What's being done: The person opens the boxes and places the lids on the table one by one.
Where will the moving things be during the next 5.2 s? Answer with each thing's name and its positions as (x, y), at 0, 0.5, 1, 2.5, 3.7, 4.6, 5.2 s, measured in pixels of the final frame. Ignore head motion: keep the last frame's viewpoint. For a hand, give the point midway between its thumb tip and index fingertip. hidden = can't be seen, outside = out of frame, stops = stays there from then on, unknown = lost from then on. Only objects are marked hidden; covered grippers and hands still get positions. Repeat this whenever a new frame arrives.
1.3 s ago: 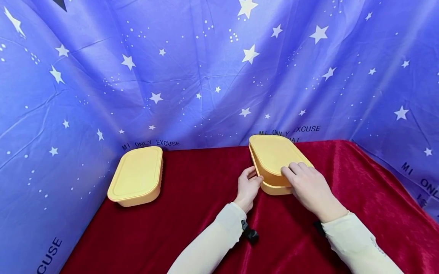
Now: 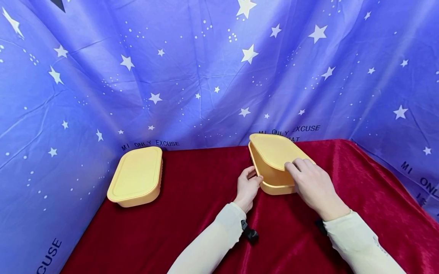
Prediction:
yellow plastic lid: (281, 152) (281, 151) (281, 151) (282, 146) (283, 142) (285, 140) (288, 139)
right hand: (301, 172) (302, 171) (303, 169) (307, 163) (309, 160) (312, 159) (315, 158)

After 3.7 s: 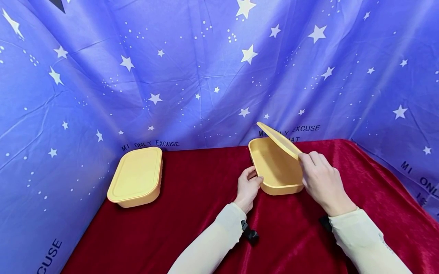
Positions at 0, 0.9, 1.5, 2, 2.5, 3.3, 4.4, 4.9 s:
yellow plastic lid: (283, 142) (285, 140) (288, 139) (289, 138) (291, 139) (295, 139) (300, 139) (302, 139)
right hand: (309, 160) (312, 159) (315, 158) (317, 157) (320, 156) (324, 154) (330, 153) (334, 152)

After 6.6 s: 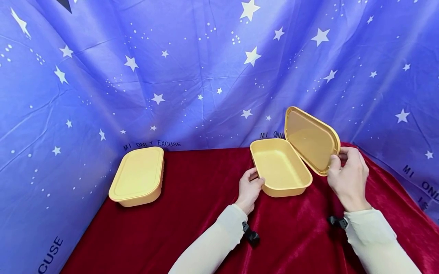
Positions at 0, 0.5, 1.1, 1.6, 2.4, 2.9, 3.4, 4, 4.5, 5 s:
yellow plastic lid: (312, 141) (314, 141) (316, 141) (317, 141) (318, 141) (321, 143) (323, 144) (327, 146) (329, 147) (331, 149)
right hand: (345, 154) (347, 153) (351, 153) (353, 153) (354, 154) (357, 157) (358, 160) (363, 163) (364, 166) (366, 169)

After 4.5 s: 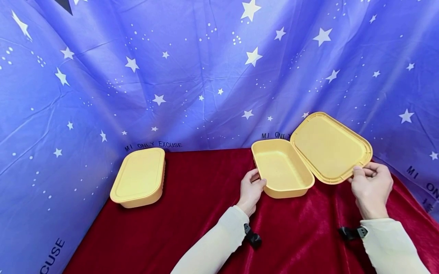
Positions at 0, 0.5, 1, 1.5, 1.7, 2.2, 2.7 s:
yellow plastic lid: (331, 148) (334, 150) (337, 151) (339, 154) (340, 156) (340, 160) (340, 163)
right hand: (368, 167) (369, 170) (371, 172) (372, 175) (373, 177) (371, 184) (370, 186)

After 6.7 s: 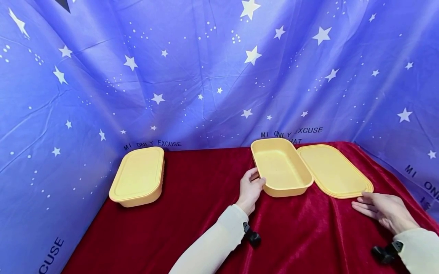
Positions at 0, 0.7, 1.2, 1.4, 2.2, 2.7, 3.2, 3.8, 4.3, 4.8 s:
left hand: (268, 174) (266, 173) (259, 173) (257, 174) (247, 176) (235, 175) (226, 176) (217, 177) (208, 177) (199, 178)
right hand: (368, 196) (353, 190) (342, 184) (337, 181) (318, 174) (306, 172) (292, 171) (275, 170) (261, 168) (248, 169)

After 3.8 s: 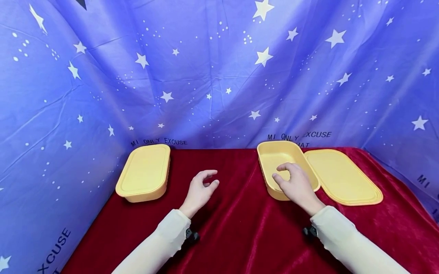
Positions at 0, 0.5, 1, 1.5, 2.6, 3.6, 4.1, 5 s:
left hand: (223, 178) (213, 177) (205, 177) (197, 178) (174, 174) (151, 171) (141, 172) (127, 174)
right hand: (282, 173) (268, 171) (255, 171) (247, 173) (230, 170) (213, 172) (205, 172) (195, 174)

